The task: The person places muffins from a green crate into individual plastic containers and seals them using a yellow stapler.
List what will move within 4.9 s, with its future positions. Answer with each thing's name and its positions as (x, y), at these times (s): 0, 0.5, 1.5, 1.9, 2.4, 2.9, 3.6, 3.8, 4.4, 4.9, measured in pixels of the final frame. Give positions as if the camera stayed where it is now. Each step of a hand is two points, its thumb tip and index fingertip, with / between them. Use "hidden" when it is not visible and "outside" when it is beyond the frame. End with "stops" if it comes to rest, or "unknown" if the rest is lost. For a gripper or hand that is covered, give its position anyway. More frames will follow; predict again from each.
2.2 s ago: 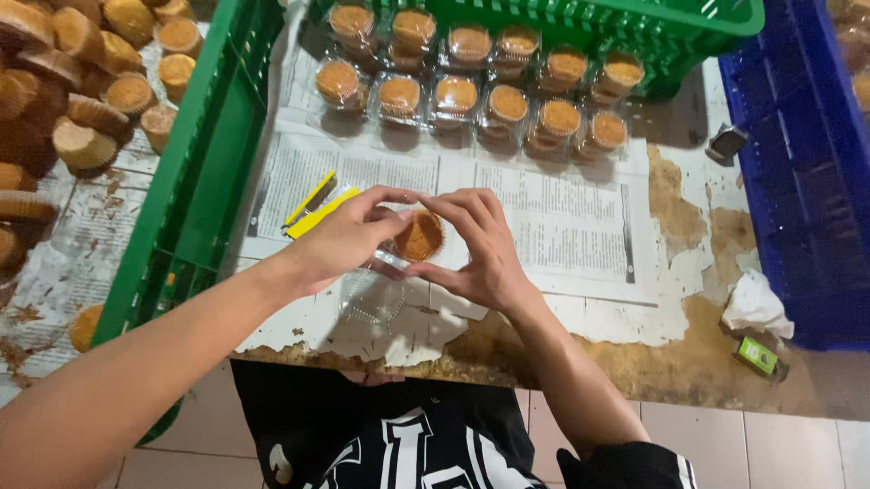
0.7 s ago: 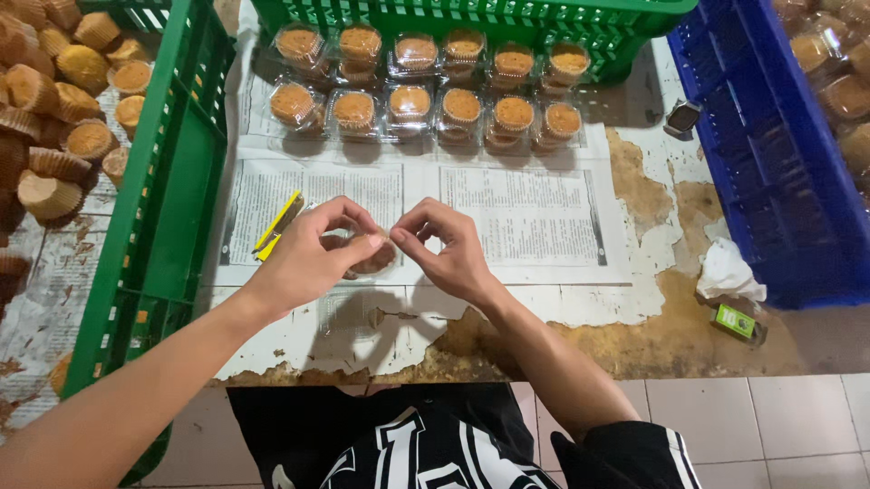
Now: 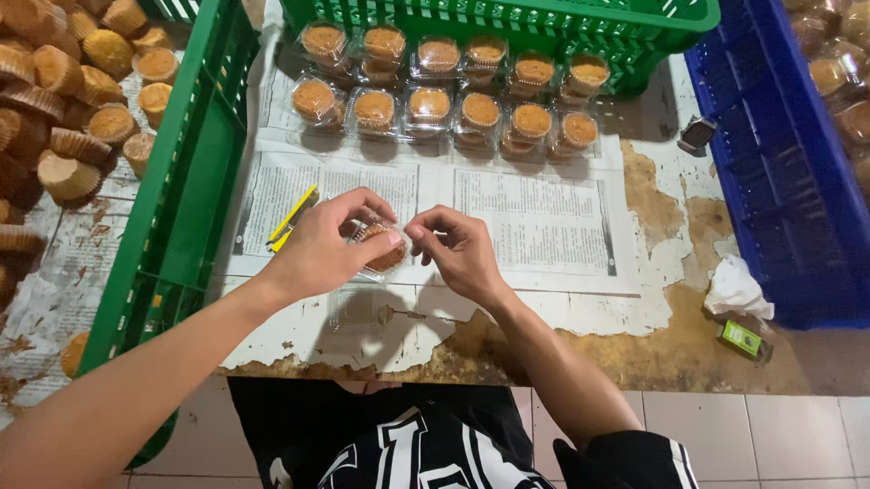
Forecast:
clear plastic container with muffin: (378, 247) (306, 222) (262, 228) (258, 227) (264, 232) (257, 232) (260, 241) (266, 243) (268, 243) (262, 236)
yellow stapler: (292, 219) (292, 219) hidden hidden (332, 206) (380, 118) (348, 177) (347, 173) (347, 189) (398, 134)
left hand: (394, 238)/(394, 219) (319, 203)/(320, 183) (268, 203)/(266, 187) (267, 203)/(264, 191) (285, 208)/(280, 195) (288, 218)/(277, 186) (296, 241)/(281, 203) (304, 243)/(289, 196) (316, 253)/(295, 192) (313, 248)/(295, 211)
right hand: (410, 229)/(406, 231) (406, 226)/(404, 211) (306, 232)/(305, 218) (316, 199)/(316, 192) (346, 221)/(346, 186) (372, 167)/(367, 110) (346, 220)/(324, 163) (343, 217)/(325, 163) (331, 235)/(314, 175) (388, 174)/(376, 114)

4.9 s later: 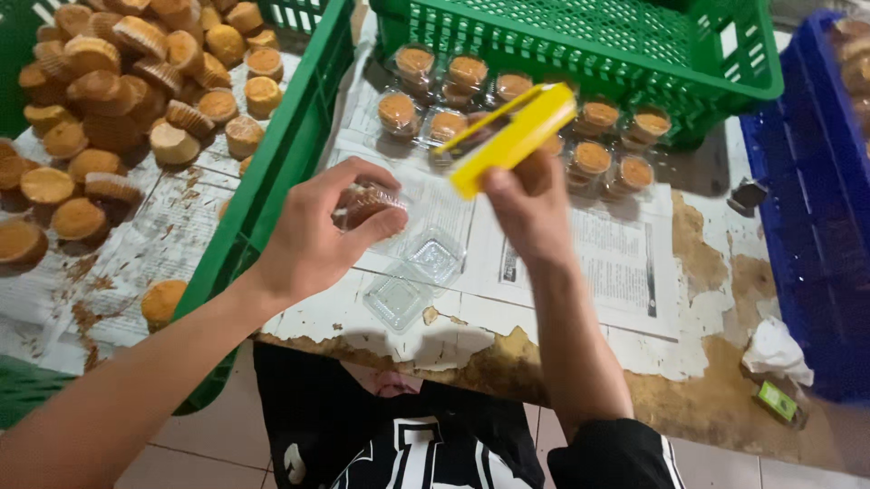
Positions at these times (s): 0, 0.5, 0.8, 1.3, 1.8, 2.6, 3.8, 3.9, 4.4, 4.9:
clear plastic container with muffin: (371, 206) (365, 207) (372, 201) (394, 207) (420, 224) (409, 228) (425, 249) stops
yellow stapler: (510, 136) (435, 193) (445, 206) stops
left hand: (413, 223)/(401, 190) (390, 197)/(374, 185) (386, 189)/(370, 180) (392, 194)/(373, 190) (390, 202)/(384, 215) (385, 203)/(383, 216) (399, 222)/(375, 247) (403, 221)/(389, 244) (395, 228)/(388, 245) (404, 223)/(406, 229)
right hand: (490, 169)/(484, 119) (438, 216)/(444, 185) (414, 253)/(405, 159) (408, 265)/(401, 174) (434, 233)/(427, 188) (427, 237)/(423, 186) (459, 253)/(455, 232) (463, 252)/(459, 229) (462, 237)/(458, 221) (458, 248)/(461, 233)

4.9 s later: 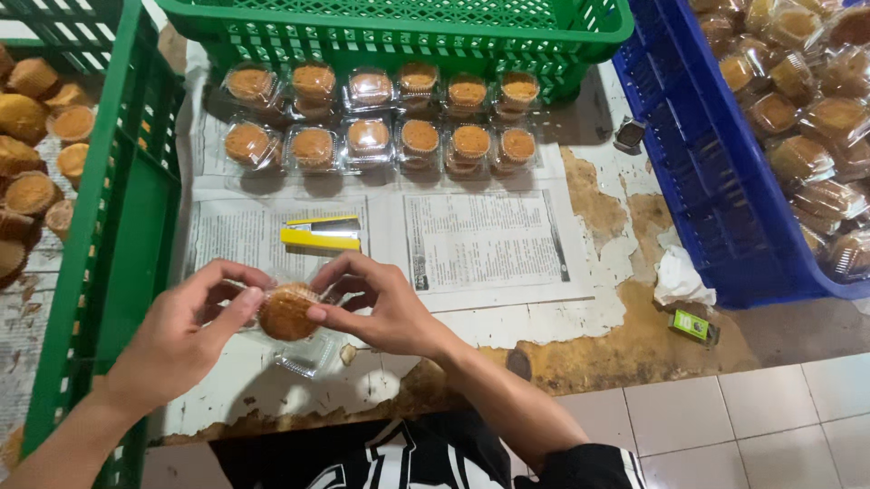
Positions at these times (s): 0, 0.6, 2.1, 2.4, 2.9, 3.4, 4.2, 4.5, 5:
clear plastic container with muffin: (288, 311) (223, 267) (246, 278) (246, 278) (212, 259) (249, 298) (325, 250) (282, 204) (228, 129)
clear plastic clamshell container: (310, 348) (329, 318) (563, 151) (522, 155) (365, 247) (331, 349) stops
left hand: (257, 292)/(267, 293) (206, 259)/(186, 250) (221, 267)/(202, 274) (226, 269)/(204, 276) (176, 244)/(167, 245) (252, 280)/(236, 263) (305, 224)/(303, 213) (274, 206)/(255, 176) (228, 241)/(219, 221)
right hand: (310, 315)/(317, 291) (356, 280)/(372, 286) (621, 228)/(600, 244) (606, 229)/(595, 238) (426, 235)/(435, 239) (302, 301)/(306, 254) (341, 262)/(360, 211) (279, 253)/(290, 186) (244, 160)/(246, 128)

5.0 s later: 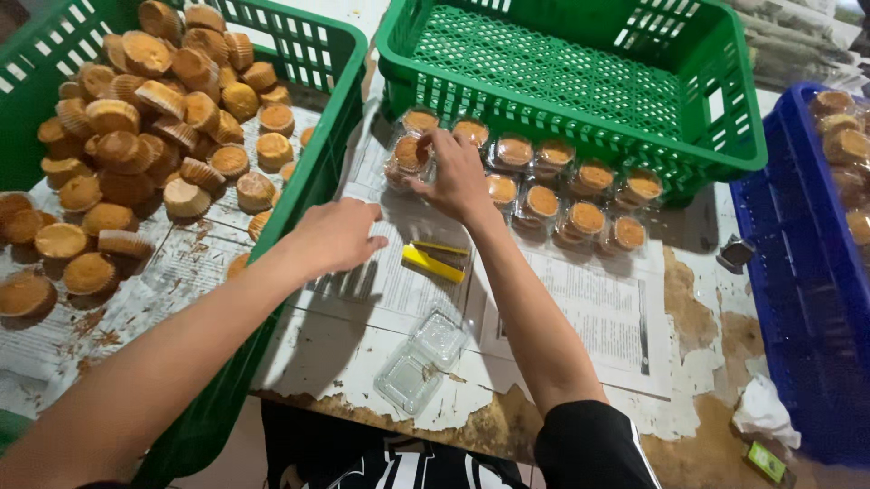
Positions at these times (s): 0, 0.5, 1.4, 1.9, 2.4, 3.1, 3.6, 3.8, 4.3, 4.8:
clear plastic clamshell container: (423, 360) (423, 360) (438, 344) (436, 346) (435, 350) (457, 343) (464, 338) (470, 344) (474, 347) (483, 335)
left hand: (383, 241)/(376, 222) (388, 263)/(380, 235) (424, 329)/(420, 321) (421, 327)/(418, 319) (421, 332)/(415, 325) (394, 327)/(399, 319) (424, 353)/(423, 350) (428, 379)/(432, 380) (467, 415)/(473, 371) (483, 382)/(471, 335)
right hand: (408, 180)/(423, 157) (400, 177)/(417, 146) (459, 325)/(459, 318) (455, 332)/(455, 323) (450, 326)/(458, 326) (496, 301)/(499, 309) (511, 308)/(517, 308) (514, 323)/(525, 321) (482, 353)/(496, 326) (468, 384)/(470, 375)

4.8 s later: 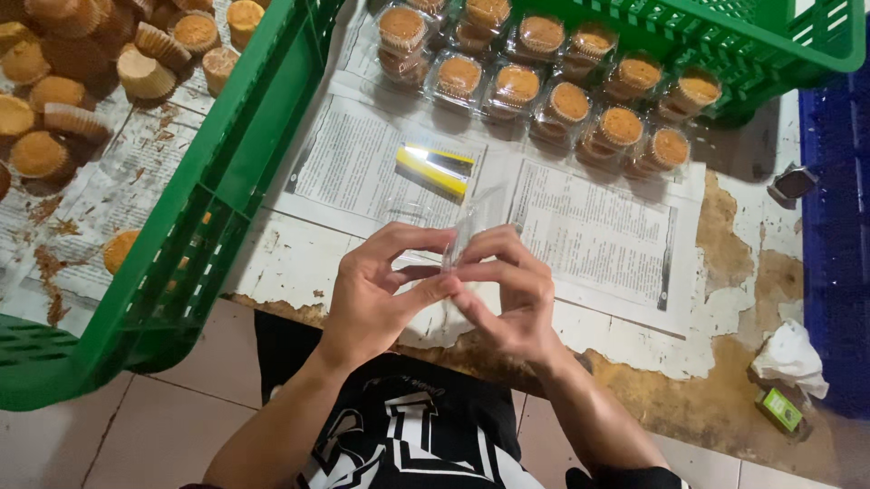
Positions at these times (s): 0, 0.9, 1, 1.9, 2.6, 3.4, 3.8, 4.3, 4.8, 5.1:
clear plastic clamshell container: (469, 238) (471, 239) (481, 239) (381, 286) (335, 314) outside outside (75, 221) (372, 240) (381, 241)
clear plastic clamshell container: hidden hidden hidden (511, 189) (392, 223) (392, 223) (392, 223) (392, 223) hidden hidden
muffin in paper liner: hidden hidden hidden hidden hidden hidden hidden outside (442, 175) (413, 205)
left hand: (461, 287)/(452, 233) (465, 284)/(469, 236) (463, 279)/(468, 238) (355, 260)/(351, 281) (325, 261)/(340, 265) outside outside (27, 149)/outside (369, 227)/(399, 135) (373, 239)/(400, 130)
right hand: (445, 290)/(449, 282) (453, 299)/(460, 283) (460, 291)/(466, 278) (531, 221)/(541, 219) (388, 260)/(407, 191) (148, 24)/(139, 9) (164, 77)/(165, 58) (106, 14)/outside (452, 221)/(471, 145) (434, 245)/(419, 157)

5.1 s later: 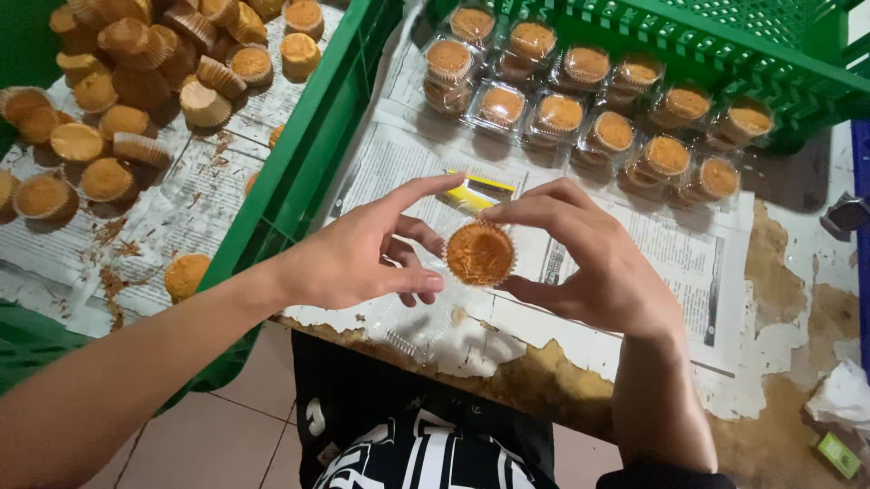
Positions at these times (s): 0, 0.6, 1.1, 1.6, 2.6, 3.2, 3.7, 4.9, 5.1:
clear plastic clamshell container: (446, 285) (468, 270) (446, 222) (443, 216) (444, 249) (438, 258) (441, 263) (421, 258) (413, 252)
muffin in paper liner: (480, 254) (481, 233) (444, 203) (443, 216) (444, 250) (440, 263) (441, 271) (420, 261) (413, 254)
left hand: (441, 286)/(464, 179) (443, 264)/(468, 175) (432, 214)/(428, 159) (446, 250)/(454, 171) (461, 277)/(471, 217) (454, 270)/(477, 239) (443, 239)/(452, 243) (417, 211)/(416, 224) (409, 205)/(405, 223)
right hand: (496, 290)/(491, 213) (512, 327)/(547, 151) (451, 301)/(457, 269) (472, 249)/(495, 222) (463, 257)/(471, 235) (479, 244)/(480, 241) (473, 249)/(488, 238) (503, 194)/(494, 190) (492, 207)/(485, 179)

